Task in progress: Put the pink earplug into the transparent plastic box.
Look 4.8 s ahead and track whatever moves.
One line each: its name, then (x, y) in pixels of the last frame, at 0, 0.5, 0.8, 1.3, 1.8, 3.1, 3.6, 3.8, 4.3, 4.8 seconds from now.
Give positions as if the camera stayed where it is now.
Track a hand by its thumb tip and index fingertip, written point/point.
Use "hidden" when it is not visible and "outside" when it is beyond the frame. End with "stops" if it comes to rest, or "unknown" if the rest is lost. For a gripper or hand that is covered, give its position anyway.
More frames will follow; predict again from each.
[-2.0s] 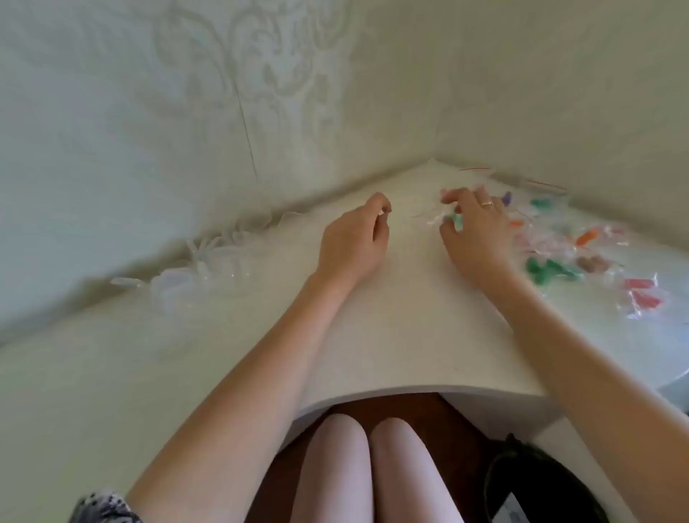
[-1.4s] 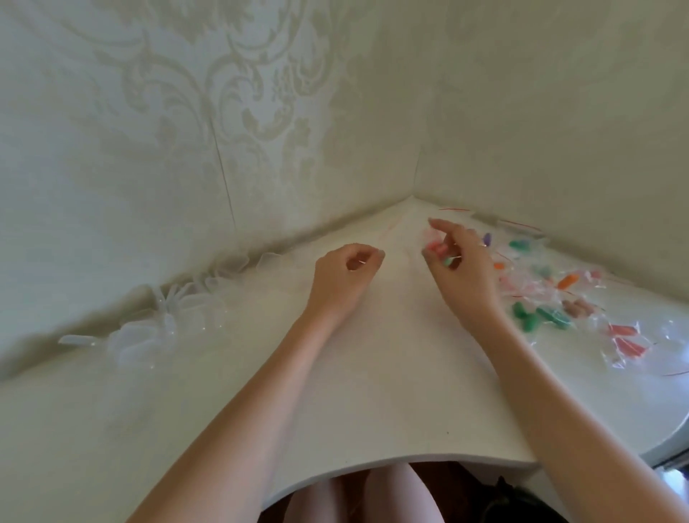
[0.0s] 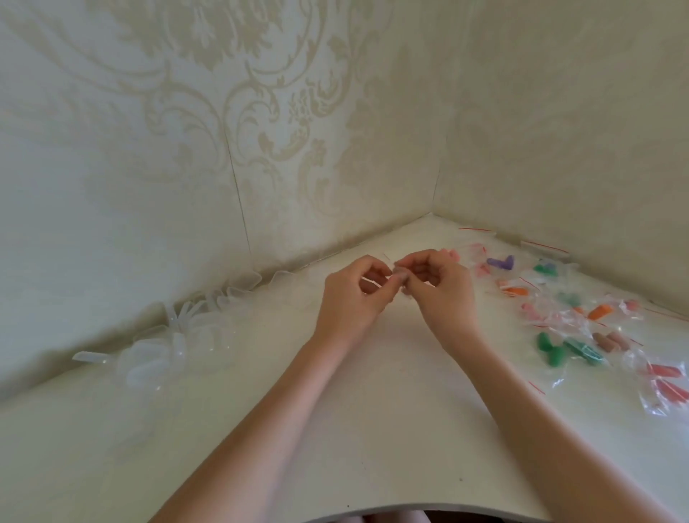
pair of pink earplugs: hidden hidden hidden hidden hidden (376, 272) (379, 282) (376, 287) (385, 281) (396, 266)
small clear zip bag: (396, 276) (392, 284) (387, 283) (384, 280) (390, 277) (391, 280) (390, 283) (385, 284) (373, 280) (367, 273)
left hand: (403, 272)/(390, 279) (385, 276)/(382, 286) (380, 271)/(379, 282) (383, 273)/(382, 291) (374, 272)/(361, 295) (367, 267)/(370, 273) (356, 268)/(361, 272) (350, 266)/(355, 269) (339, 264)/(344, 267) (347, 267)/(338, 265)
right hand: (402, 272)/(401, 266) (404, 281)/(398, 273) (392, 281)/(389, 268) (394, 282)/(390, 285) (407, 277)/(400, 268) (377, 272)/(370, 257) (375, 283)/(376, 277) (370, 286)/(376, 286) (378, 277)/(375, 284) (387, 264)/(380, 261)

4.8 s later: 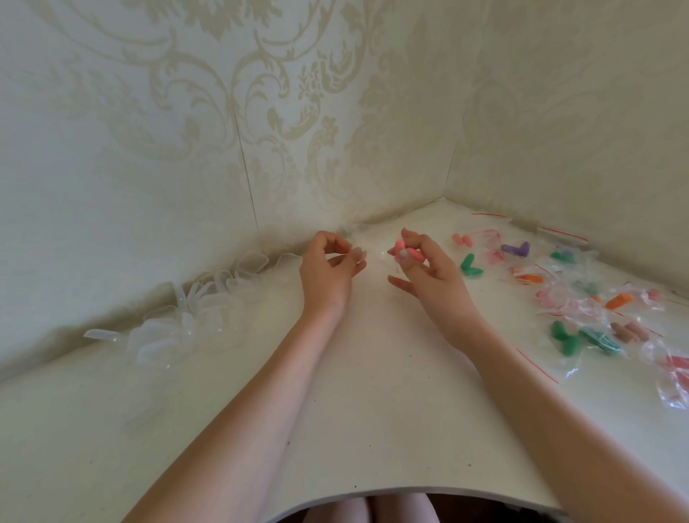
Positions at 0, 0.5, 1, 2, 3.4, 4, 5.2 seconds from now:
pair of pink earplugs: (407, 250) (407, 263) (401, 260) (376, 282) (383, 274) (380, 276) (398, 258)
small transparent plastic box: (287, 264) hidden hidden (379, 276) (381, 278) (382, 267) (398, 257)
left hand: (356, 251)/(348, 248) (286, 252)/(296, 236) (290, 260)/(285, 249) (378, 248)/(403, 261) (373, 259)/(401, 266) (394, 268)/(397, 263) (404, 254)/(407, 248)
right hand: (398, 248)/(391, 245) (401, 260)/(401, 259) (395, 258)/(393, 265) (398, 277)/(368, 271) (385, 270)/(376, 257) (408, 246)/(405, 230) (400, 252)/(405, 229)

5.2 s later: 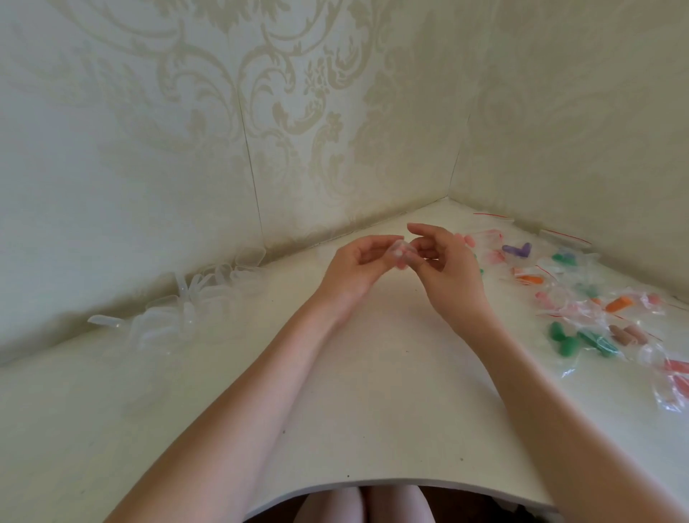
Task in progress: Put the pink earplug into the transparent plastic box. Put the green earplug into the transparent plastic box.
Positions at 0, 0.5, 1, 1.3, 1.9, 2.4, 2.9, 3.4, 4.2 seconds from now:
pair of pink earplugs: (398, 254) (410, 249) (362, 249) (368, 254) hidden hidden hidden hidden hidden
small clear zip bag: hidden hidden (433, 265) (433, 265) (420, 253) (409, 243) (412, 241) stops
small transparent plastic box: (398, 253) (408, 249) (361, 249) (368, 254) hidden hidden hidden hidden hidden
pair of green earplugs: (481, 272) (481, 272) (481, 272) (481, 272) (481, 272) (481, 272) (477, 263) (473, 255) (388, 287)
small clear zip bag: (473, 268) (473, 268) (473, 268) (473, 268) (473, 268) (473, 268) (471, 257) (470, 245) (393, 266)
left hand: (404, 250)/(407, 245) (351, 261)/(357, 235) (336, 262)/(334, 250) (326, 253)/(330, 235) (356, 266)/(330, 244) (339, 263)/(344, 249) (320, 258)/(328, 244) (329, 262)/(334, 240) (391, 272)/(379, 257)
right hand: (400, 249)/(406, 226) (408, 247)/(402, 232) (371, 254)/(356, 246) (367, 249)/(366, 216) (400, 265)/(390, 245) (374, 261)/(375, 242) (422, 236)/(409, 221) (484, 245)/(473, 244) (421, 257)/(414, 263)

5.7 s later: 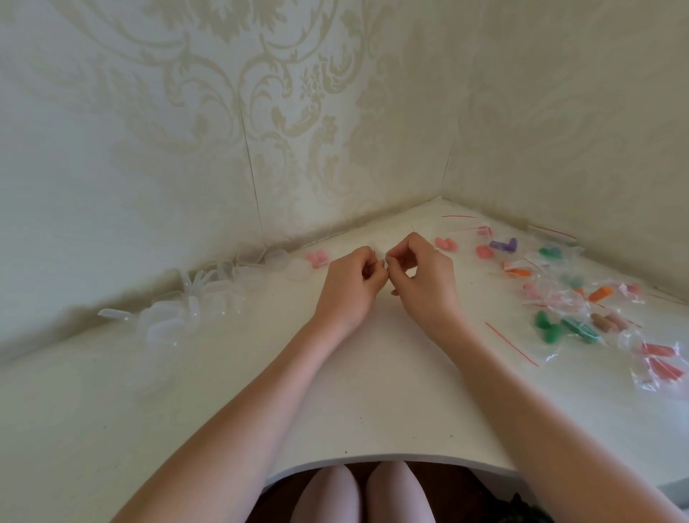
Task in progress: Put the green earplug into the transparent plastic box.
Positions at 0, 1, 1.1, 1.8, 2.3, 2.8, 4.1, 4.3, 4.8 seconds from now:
pair of green earplugs: hidden hidden hidden (385, 249) (376, 262) (384, 253) (381, 269) (380, 269) (402, 248)
small clear zip bag: (385, 265) (400, 266) (399, 266) (397, 248) (386, 263) (384, 253) (377, 266) (375, 267) (358, 256)
left hand: (381, 264)/(371, 278) (385, 260)/(376, 284) (390, 258)/(377, 285) (354, 241)/(347, 253) (368, 253)/(353, 253) (371, 251)/(354, 248) (358, 255)/(345, 250) (365, 255)/(354, 251) (330, 255)/(346, 249)
right hand: (392, 260)/(391, 261) (419, 249)/(416, 250) (420, 248)/(416, 244) (420, 260)/(394, 236) (382, 258)/(370, 248) (397, 257)/(381, 242) (392, 275)/(380, 271) (379, 275)/(379, 279) (402, 251)/(396, 247)

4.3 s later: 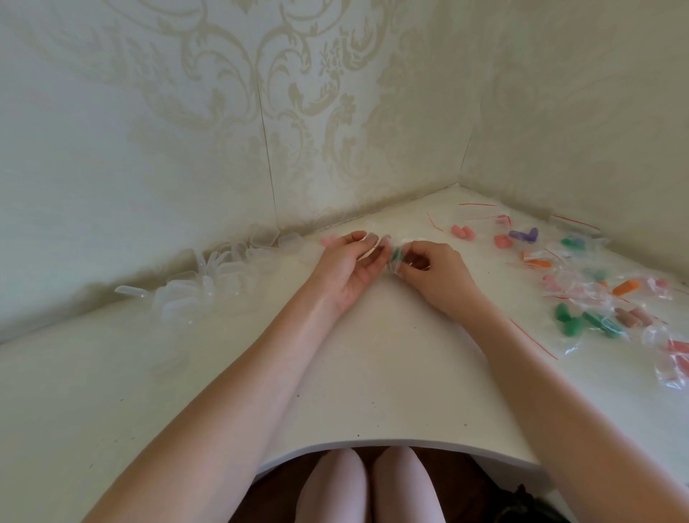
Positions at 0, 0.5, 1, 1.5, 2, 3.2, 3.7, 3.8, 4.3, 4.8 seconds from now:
pair of green earplugs: (395, 256) (419, 235) (393, 259) (407, 240) (398, 235) (364, 253) (383, 264) (383, 260) (361, 262) (375, 269)
small clear zip bag: (392, 252) (373, 240) (401, 234) stops
small transparent plastic box: (309, 256) (313, 255) (318, 254) (322, 253) (368, 239) (379, 242) (389, 250) (390, 247) (390, 237) (385, 240)
left hand: (381, 241)/(370, 236) (345, 240)/(361, 235) (366, 233)/(355, 224) (330, 251)/(325, 238) (385, 254)/(371, 223) (371, 223)/(372, 232) (399, 256)/(391, 244) (397, 253)/(390, 242) (365, 219)/(375, 254) (387, 219)/(389, 256)
right hand: (394, 262)/(394, 266) (418, 238)/(413, 234) (392, 261)/(399, 265) (403, 241)/(408, 245) (395, 238)/(395, 248) (393, 237)/(391, 212) (392, 245)/(392, 230) (391, 241)/(394, 226) (392, 236)/(388, 218) (395, 246)/(382, 215)

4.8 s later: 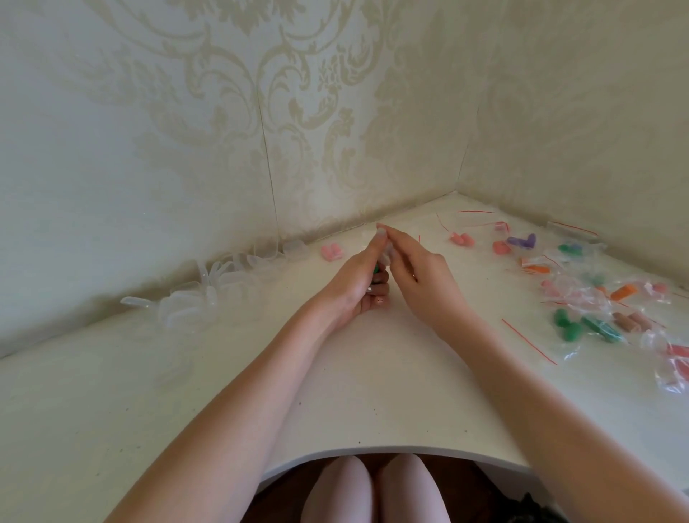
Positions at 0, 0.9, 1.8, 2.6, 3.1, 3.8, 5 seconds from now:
pair of green earplugs: (375, 277) (379, 275) (352, 262) (373, 263) (375, 278) (362, 272) (388, 269)
small transparent plastic box: (384, 248) (391, 246) (344, 229) (361, 242) (382, 259) (368, 252) (390, 256)
left hand: (386, 228)/(389, 264) (397, 250)/(396, 266) (355, 233)/(362, 252) (373, 253)/(379, 244) (376, 259)/(396, 258) (373, 252)/(383, 252) (394, 267)/(404, 260)
right hand: (394, 254)/(381, 224) (407, 242)/(392, 218) (391, 241)/(399, 245) (393, 248)/(397, 252) (385, 257)/(389, 270) (363, 285)/(359, 277) (397, 254)/(407, 256)

